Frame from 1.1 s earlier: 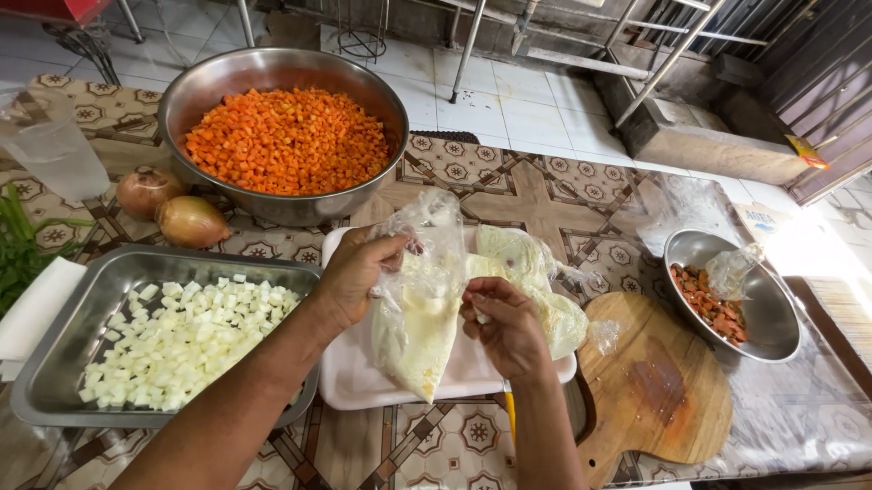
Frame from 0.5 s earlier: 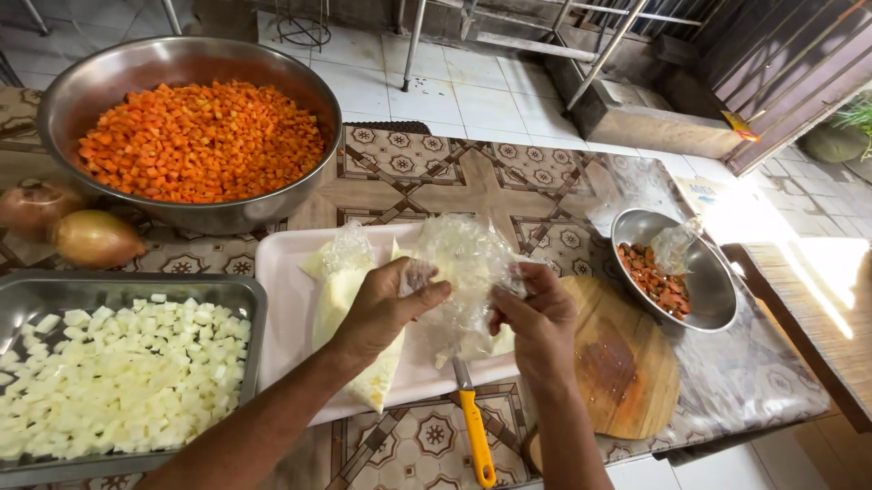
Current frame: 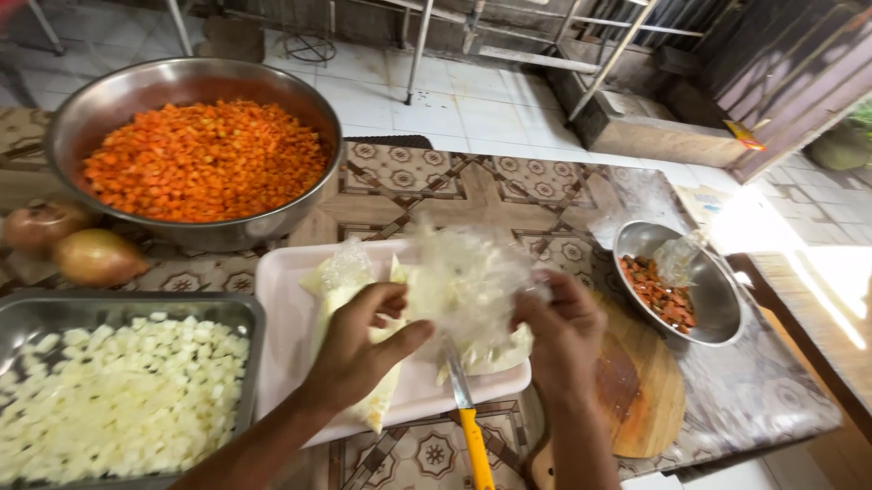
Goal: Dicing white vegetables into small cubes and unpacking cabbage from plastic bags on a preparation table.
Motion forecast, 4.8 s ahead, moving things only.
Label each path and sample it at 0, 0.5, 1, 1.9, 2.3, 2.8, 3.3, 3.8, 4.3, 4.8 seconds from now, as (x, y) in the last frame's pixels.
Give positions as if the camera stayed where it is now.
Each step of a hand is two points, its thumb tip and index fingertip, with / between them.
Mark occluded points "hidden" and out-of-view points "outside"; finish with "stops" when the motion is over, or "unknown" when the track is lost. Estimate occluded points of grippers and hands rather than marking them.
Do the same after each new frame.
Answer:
large clear plastic bag: (470, 286) (658, 280) stops
yellow-handled knife: (467, 419) (467, 419) (468, 398) (459, 386) (466, 396) (456, 408) (421, 410) (414, 383) (440, 384) (446, 338)
small pointed cabbage piece: (331, 276) (331, 276) (331, 276) (371, 244) (394, 285) (391, 297) (402, 327) (395, 299) (379, 322) (392, 352)
small clear plastic bag: (349, 263) (349, 263) (349, 263) (345, 206) (358, 257) (350, 290) (360, 387) (355, 360) (388, 346) (358, 398)
left hand: (429, 327)/(414, 290) (383, 392)/(394, 338) (367, 336)/(354, 301) (350, 187)/(353, 186) (353, 208)/(367, 208) (326, 250)/(348, 263) (345, 346)/(374, 334) (365, 373)/(329, 253) (381, 369)/(389, 281) (364, 392)/(384, 336)
right hand: (513, 295)/(525, 278) (612, 307)/(596, 312) (460, 431)/(486, 427) (460, 416)/(477, 420) (471, 437)/(468, 418) (464, 453)/(459, 430) (424, 440)/(426, 438) (415, 422)/(415, 416) (441, 423)/(445, 441) (452, 376)/(452, 362)

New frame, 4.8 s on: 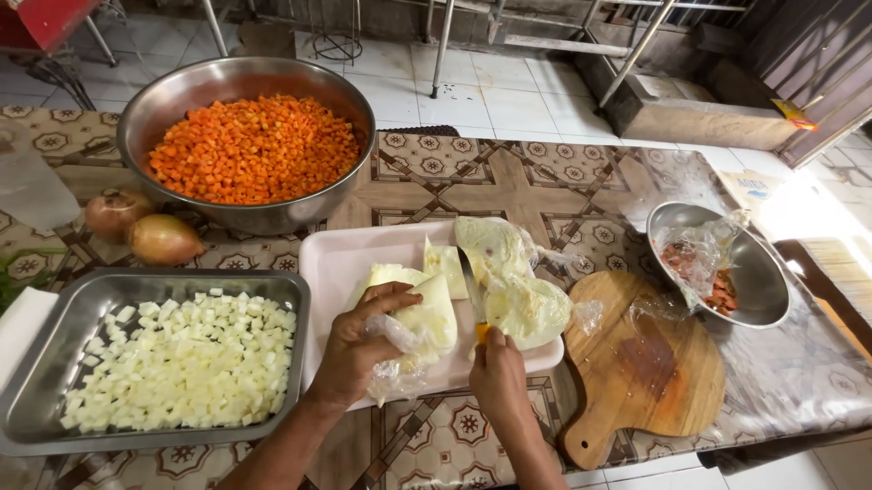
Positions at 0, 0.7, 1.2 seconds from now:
yellow-handled knife: (478, 310) (471, 360) (471, 360)
small pointed cabbage piece: (429, 313) (418, 307) (388, 375)
small clear plastic bag: (398, 357) (420, 352) (404, 425)
left hand: (403, 352)/(421, 301) (419, 355)/(428, 319) (426, 412)/(415, 377)
right hand: (484, 347)/(484, 335) (448, 353)/(438, 326) (429, 400)/(438, 425)

